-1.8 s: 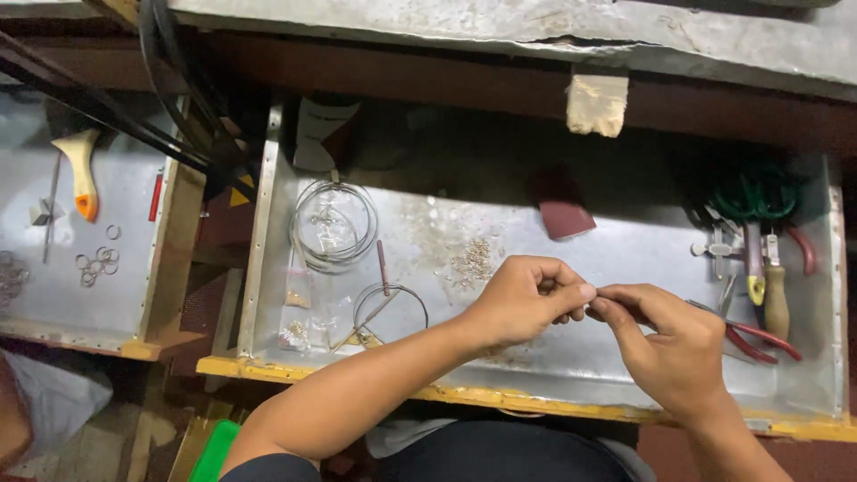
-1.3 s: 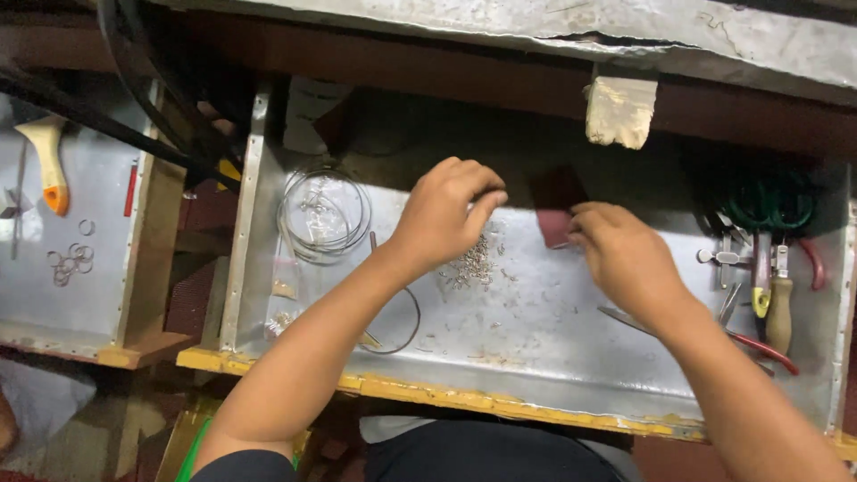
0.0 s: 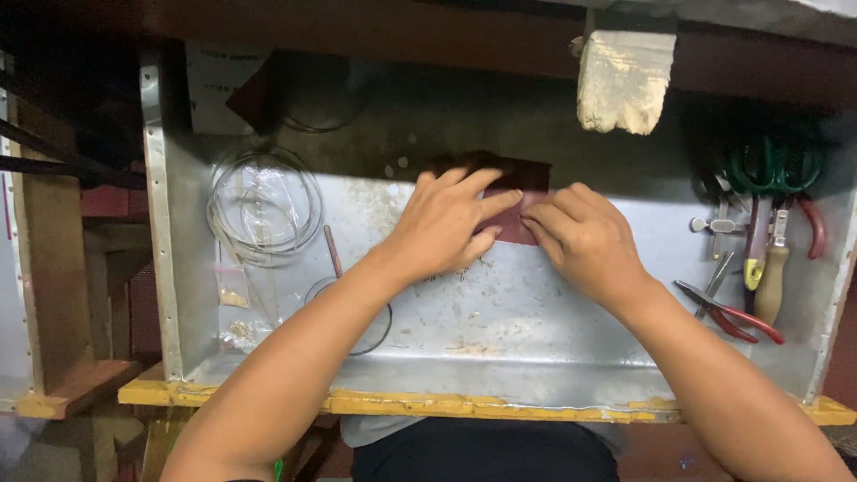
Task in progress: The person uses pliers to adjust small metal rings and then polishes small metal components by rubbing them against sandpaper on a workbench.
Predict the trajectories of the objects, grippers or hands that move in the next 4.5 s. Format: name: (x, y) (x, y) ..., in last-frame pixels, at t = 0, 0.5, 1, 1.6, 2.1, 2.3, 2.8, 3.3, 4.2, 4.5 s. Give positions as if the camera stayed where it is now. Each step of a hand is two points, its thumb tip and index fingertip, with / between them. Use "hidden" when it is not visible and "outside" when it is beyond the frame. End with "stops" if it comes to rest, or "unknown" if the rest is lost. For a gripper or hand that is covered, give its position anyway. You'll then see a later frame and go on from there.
tiny silver metal component: (521, 217) hidden hidden hidden (527, 198) (522, 200) (519, 211) (519, 215) hidden hidden
right hand: (527, 217)/(532, 217) (529, 232)/(525, 230) (535, 225)/(536, 219) (533, 220)/(542, 219) (537, 204)/(539, 200) (527, 203)/(531, 198) (528, 211)/(530, 206) (530, 223)/(530, 222) (528, 235)/(522, 230) (539, 213)/(539, 215)

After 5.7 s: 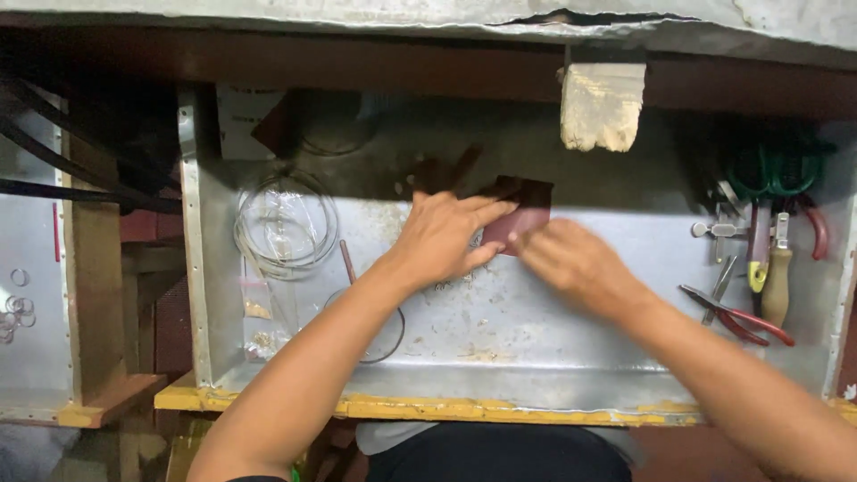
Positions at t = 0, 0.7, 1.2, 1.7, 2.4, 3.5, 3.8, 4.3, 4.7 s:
tiny silver metal component: hidden hidden (514, 231) hidden hidden hidden (513, 242) (537, 230) (534, 227)
right hand: (520, 261)/(526, 257) (528, 239)/(526, 234) (520, 223)/(518, 224) (518, 250)/(515, 243) (537, 225)/(537, 226) (539, 230)/(533, 224) (519, 245)/(523, 240) (540, 230)/(544, 232) (539, 227)/(543, 226)

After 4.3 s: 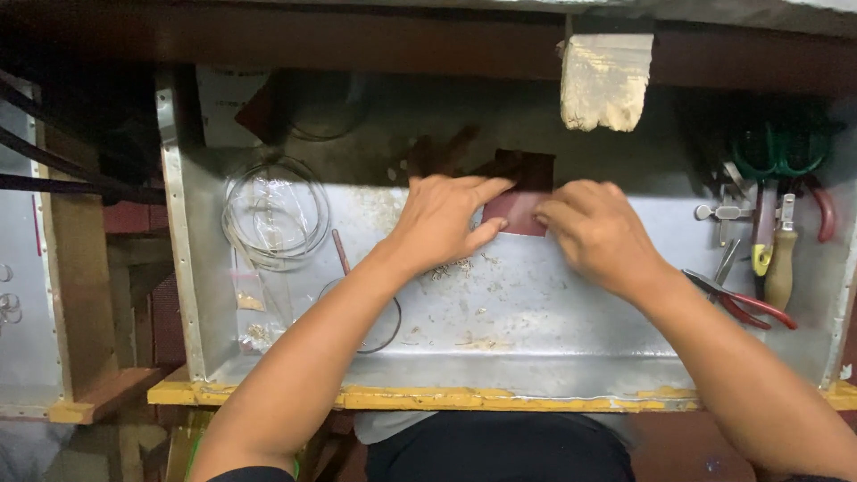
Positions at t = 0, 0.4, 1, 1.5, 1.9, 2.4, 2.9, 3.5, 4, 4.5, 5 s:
dark red sandpaper square: (518, 193) (517, 190) (499, 166) (501, 192) (504, 218) stops
left hand: (498, 223)/(506, 188) (499, 219)/(504, 185) (479, 193)/(469, 180) (484, 226)/(484, 187) (488, 249)/(501, 205) (488, 242)/(507, 203) stops
right hand: (539, 216)/(542, 217) (538, 213)/(542, 211) (507, 230)/(501, 223) (507, 253)/(510, 250) (519, 235)/(519, 235) (533, 255)/(514, 239) (539, 252)/(518, 237) (545, 222)/(533, 208) (538, 234)/(526, 222) (534, 245)/(524, 242) (518, 265)/(515, 264)

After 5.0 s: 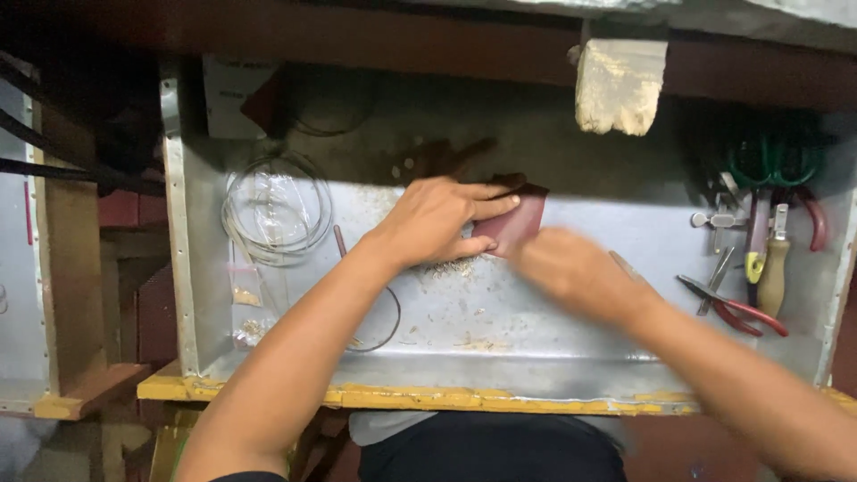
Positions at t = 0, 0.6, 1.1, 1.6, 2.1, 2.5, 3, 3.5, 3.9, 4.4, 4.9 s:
right hand: (522, 267)/(519, 266) (525, 243)/(520, 240) (534, 229)/(532, 229) (545, 236)/(538, 227) (519, 250)/(525, 246) (522, 237)/(521, 235) (523, 252)/(520, 250) (544, 242)/(532, 237) (542, 251)/(528, 246) (528, 266)/(522, 258) (528, 262)/(513, 250)

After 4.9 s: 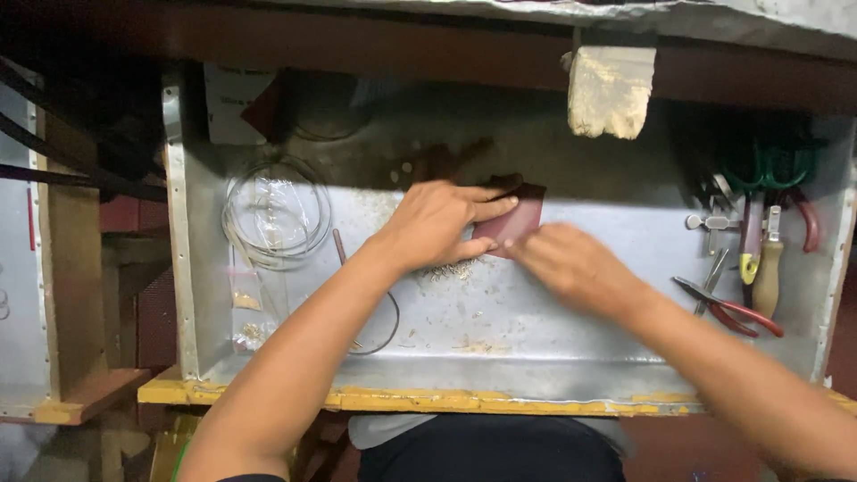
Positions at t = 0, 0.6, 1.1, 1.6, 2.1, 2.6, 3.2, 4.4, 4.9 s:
tiny silver metal component: hidden hidden hidden (548, 212) (572, 245) (582, 257) (584, 207) (564, 209) (564, 209)
right hand: (524, 264)/(510, 253) (541, 217)/(533, 214) (537, 239)/(526, 235) (553, 216)/(554, 216) (580, 233)/(578, 227) (582, 256)/(586, 251) (589, 208)/(594, 196) (499, 272)/(503, 272) (533, 221)/(531, 224)

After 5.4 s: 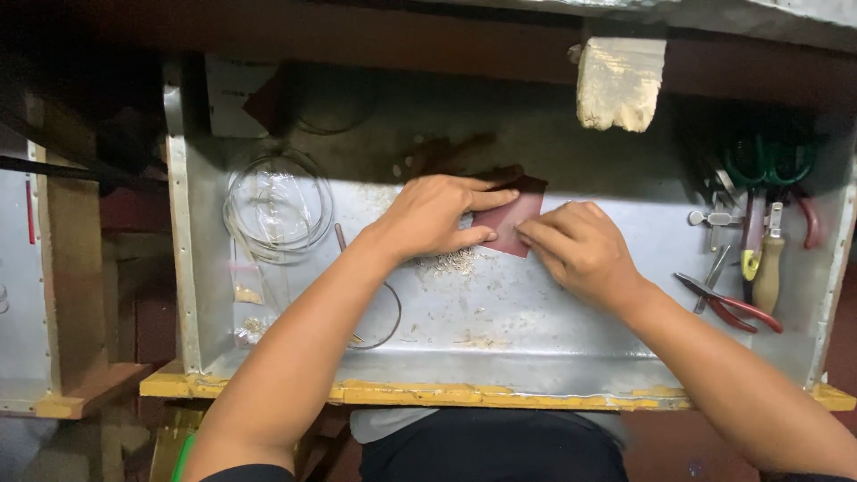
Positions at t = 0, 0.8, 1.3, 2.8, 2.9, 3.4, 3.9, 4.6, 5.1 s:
tiny silver metal component: (516, 228) hidden hidden (512, 241) stops
right hand: (525, 233)/(525, 230) (535, 250)/(526, 245) (520, 269)/(519, 261) (512, 241)/(520, 241) (512, 241)/(521, 241) (506, 242)/(517, 247) (523, 210)/(535, 209) (511, 248)/(517, 248) (514, 244)/(515, 241)

